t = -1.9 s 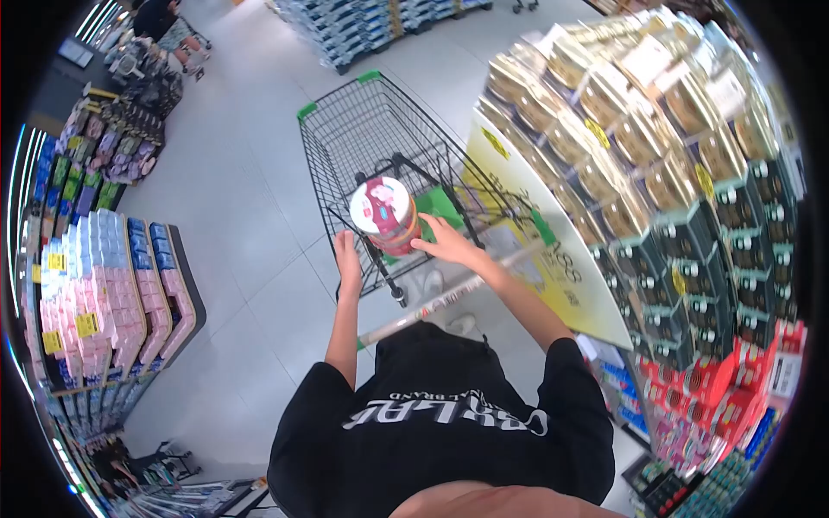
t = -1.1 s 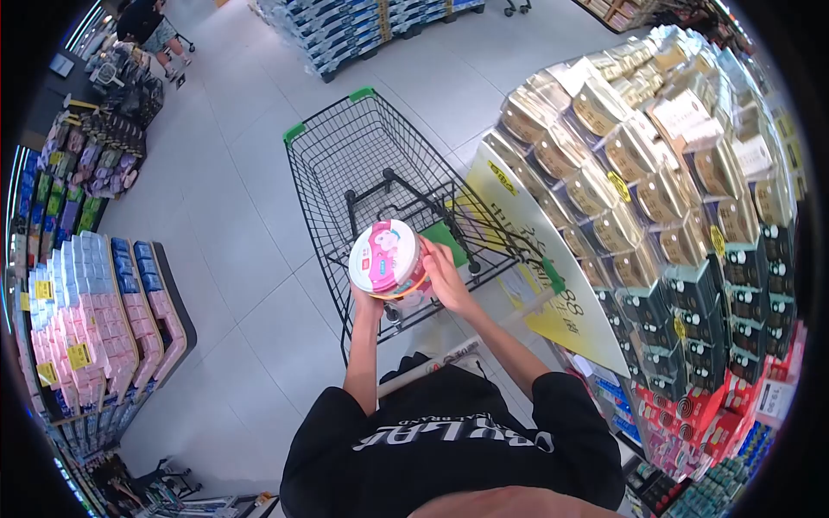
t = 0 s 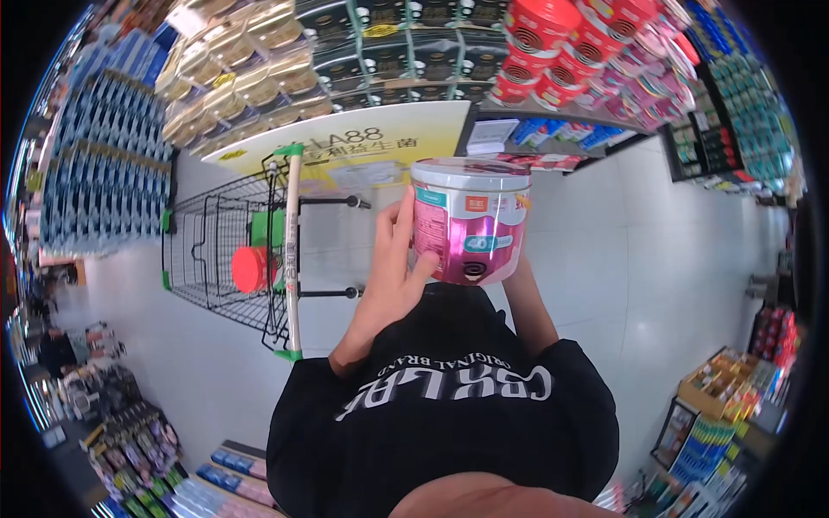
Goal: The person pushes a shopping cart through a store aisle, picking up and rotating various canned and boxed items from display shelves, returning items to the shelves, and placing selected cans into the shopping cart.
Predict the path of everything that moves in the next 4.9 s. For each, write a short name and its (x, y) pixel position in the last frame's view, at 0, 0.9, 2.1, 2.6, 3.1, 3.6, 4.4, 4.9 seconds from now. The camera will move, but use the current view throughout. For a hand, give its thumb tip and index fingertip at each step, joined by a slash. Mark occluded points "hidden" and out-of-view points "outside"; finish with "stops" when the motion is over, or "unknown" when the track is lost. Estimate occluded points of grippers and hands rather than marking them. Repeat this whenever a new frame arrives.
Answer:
pink tub with white lid: (469, 220) (573, 307) (708, 144) (695, 90) (692, 82) stops
left hand: (433, 249)/(404, 191) (576, 305)/(587, 272) (701, 128)/(698, 110) (678, 82)/(669, 82) (691, 134)/(681, 119) (587, 236)/(572, 233) (283, 307)/(276, 310) (280, 319)/(296, 329)
right hand: (520, 197)/(482, 185) (588, 310)/(566, 294) (720, 159)/(703, 152) (713, 109)/(709, 93) (693, 108)/(697, 98) (614, 163)/(605, 148) (286, 206)/(281, 208) (277, 212)/(278, 213)

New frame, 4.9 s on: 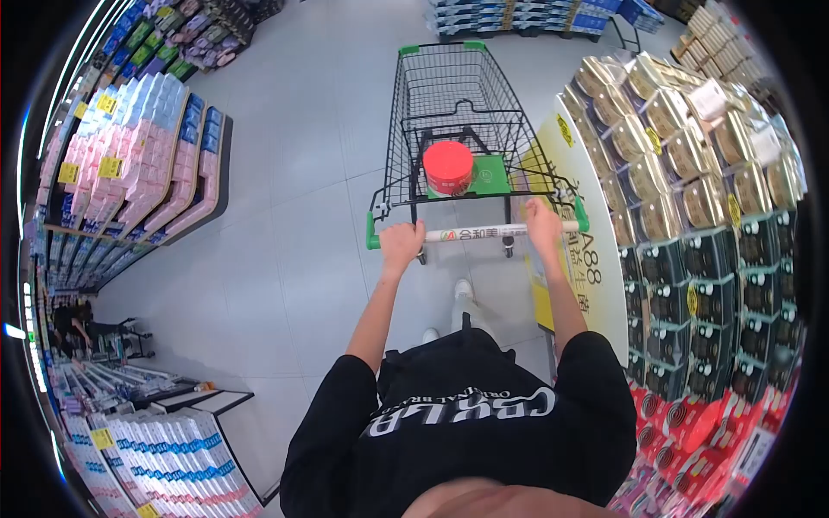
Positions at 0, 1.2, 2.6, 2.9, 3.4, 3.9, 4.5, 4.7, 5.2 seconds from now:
wire shopping cart with green trim: (460, 145) (470, 304) (489, 299) (485, 276) (486, 250) (495, 245) (522, 264) stops
red mosquito coil tub: (448, 168) (448, 168) (448, 168) (448, 168) (452, 243) (448, 232) (481, 236) (551, 329) (677, 448)
left hand: (421, 222)/(410, 237) (406, 396)/(396, 396) (410, 378)/(405, 382) (419, 361)/(412, 373) (473, 268)/(457, 231) (480, 257)/(456, 213) (492, 261)/(490, 225) (556, 372)/(586, 320) (645, 472)/(682, 468)
right hand: (531, 207)/(530, 207) (514, 399)/(516, 401) (527, 381)/(529, 381) (527, 350)/(527, 350) (530, 320)/(532, 322) (533, 317)/(534, 319) (539, 330)/(552, 313) (560, 385)/(581, 358) (648, 483)/(660, 467)

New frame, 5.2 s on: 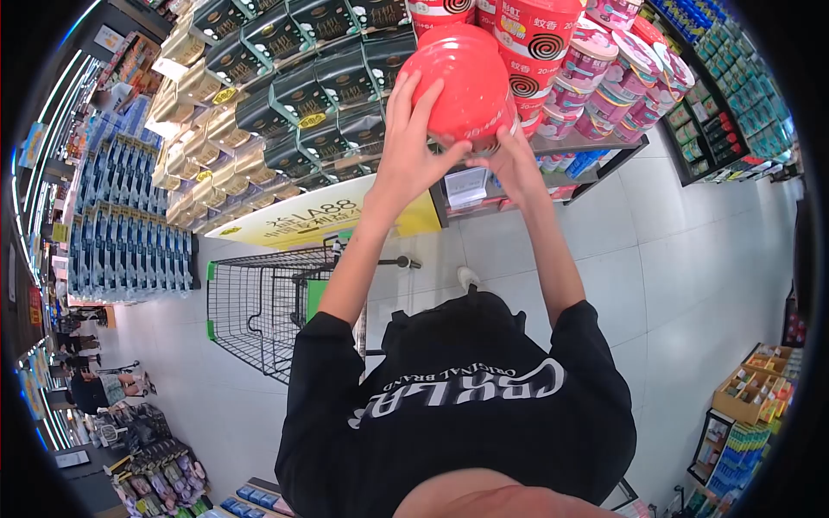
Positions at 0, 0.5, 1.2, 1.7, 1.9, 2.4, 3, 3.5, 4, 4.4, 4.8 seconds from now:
wire shopping cart with green trim: (278, 308) (278, 308) (278, 308) (278, 308) (286, 316) (291, 313) (295, 304) (293, 301) (279, 315) (250, 324) (237, 318)
red mosquito coil tub: (456, 88) (457, 42) (453, 25) stops
left hand: (466, 147)/(439, 83) (473, 67)/(456, 16) (408, 172)/(385, 144) (363, 274)/(345, 260) (360, 283)/(342, 274) (361, 280)/(354, 276) (361, 270)/(359, 271) (352, 275)/(349, 280) (334, 342)/(342, 349) (301, 349)/(312, 354) (272, 346)/(283, 351)
right hand: (501, 125)/(493, 103) (494, 70)/(478, 75) (450, 160)/(458, 154) (396, 216)/(407, 211) (392, 225)/(403, 218) (405, 220)/(411, 214) (435, 213)/(440, 209) (431, 220)/(433, 215) (341, 287)/(338, 272) (293, 288)/(287, 274) (220, 138)/(206, 120)

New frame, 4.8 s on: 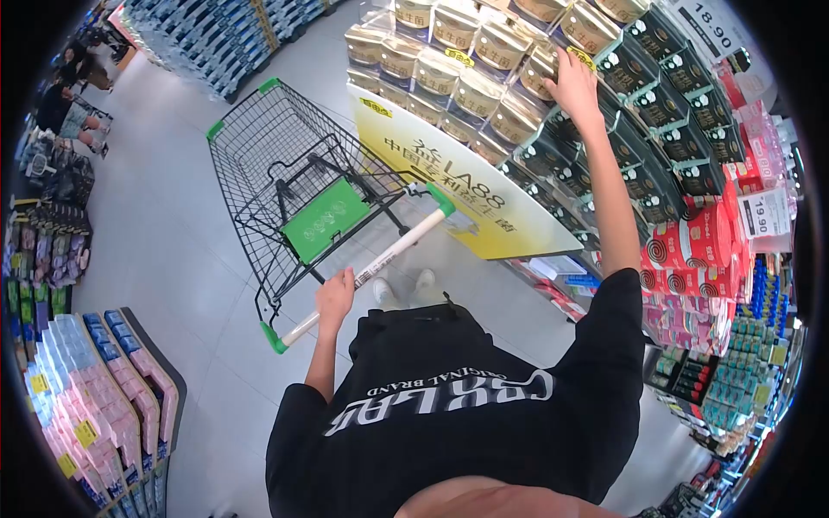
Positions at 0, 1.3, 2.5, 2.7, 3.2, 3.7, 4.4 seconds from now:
gold and purple packet: (544, 71) (498, 218) (488, 208) (447, 196) (356, 187) (362, 177) hidden
left hand: (350, 270)/(348, 279) (495, 241)/(487, 205) (485, 259)/(482, 205) (458, 226)/(429, 187) (342, 184)/(344, 189) (371, 173)/(352, 163) (575, 127)/(592, 92)
right hand: (547, 78)/(558, 51) (501, 240)/(524, 211) (490, 211)/(486, 202) (449, 214)/(462, 191) (445, 257)/(450, 247) (465, 287)/(465, 287) (514, 292)/(516, 292)

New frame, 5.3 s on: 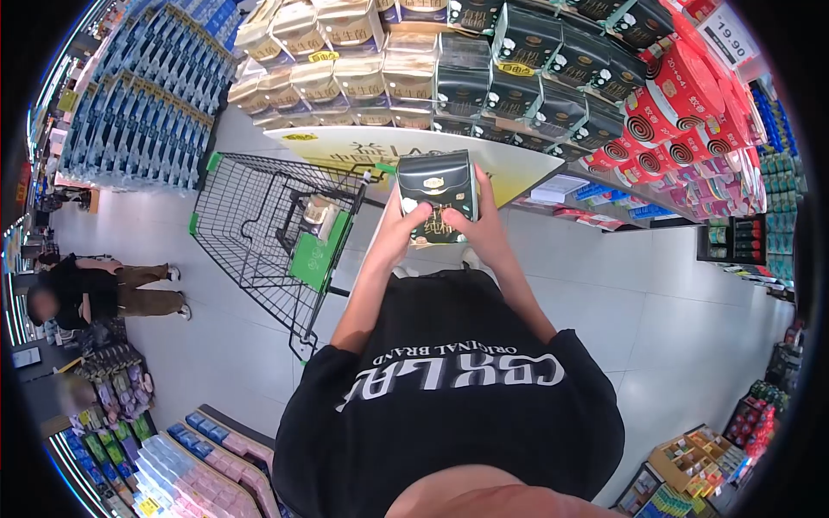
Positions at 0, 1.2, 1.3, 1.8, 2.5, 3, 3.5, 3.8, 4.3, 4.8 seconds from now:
wire shopping cart with green trim: (285, 240) (285, 240) (285, 240) (285, 240) (286, 240) (326, 246) (363, 262) (375, 262) stops
red mosquito coil tub: (686, 93) (686, 93) (686, 93) (686, 93) (686, 93) (686, 93) (686, 93) (686, 93) (683, 86) (671, 139)
dark green packet: (437, 197) (415, 205) (375, 204) (312, 211) (381, 233) stops
left hand: (431, 203)/(417, 168) (424, 241)/(360, 214) (387, 236)/(334, 220) (298, 217)/(303, 218) (340, 274)/(328, 270) (374, 278)/(362, 284) (417, 287)/(409, 296) (472, 241)/(453, 229) (695, 123)/(676, 56) (668, 118)/(653, 103)
right hand: (443, 212)/(471, 163) (403, 244)/(435, 186) (388, 258)/(408, 194) (455, 259)/(454, 258) (487, 307)/(491, 303) (558, 323)/(561, 322) (614, 267)/(618, 268) (678, 207)/(680, 205) (701, 120)/(712, 111) (725, 182)/(737, 153)

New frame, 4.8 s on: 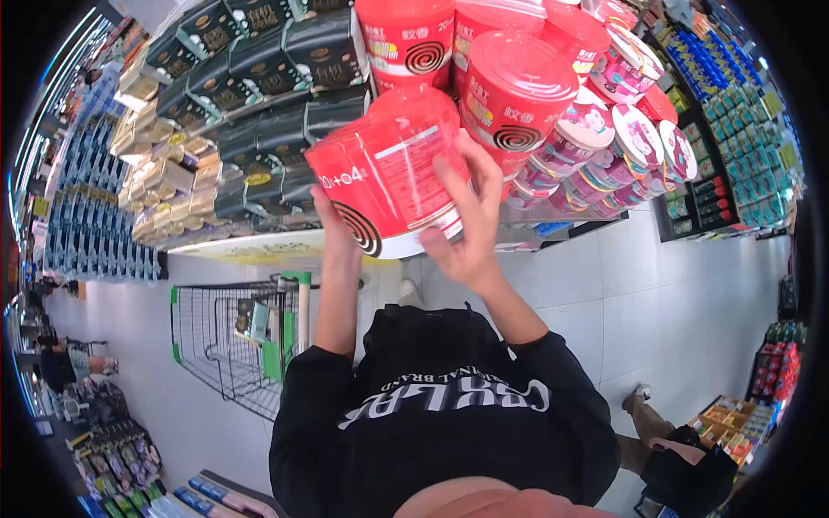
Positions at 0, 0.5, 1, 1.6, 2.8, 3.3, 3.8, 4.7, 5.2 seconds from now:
wire shopping cart with green trim: (240, 337) (240, 337) (240, 337) (240, 337) (242, 349) (257, 357) (292, 364) (319, 342) (324, 336)
red mosquito coil tub: (391, 181) (425, 283) (473, 285) (396, 336) (287, 364) stops
left hand: (310, 186)/(345, 154) (361, 284)/(392, 263) (464, 348)/(435, 309) (337, 394)/(372, 362) (276, 386)/(272, 382) (295, 374)/(289, 377) (337, 383)/(333, 389) (367, 378)/(361, 384) (375, 369)/(363, 372)
right hand: (418, 225)/(443, 155) (476, 323)/(479, 257) (523, 276)/(488, 274) (417, 402)/(406, 321) (307, 394)/(300, 382) (449, 436)/(449, 422) (499, 438)/(496, 427) unknown

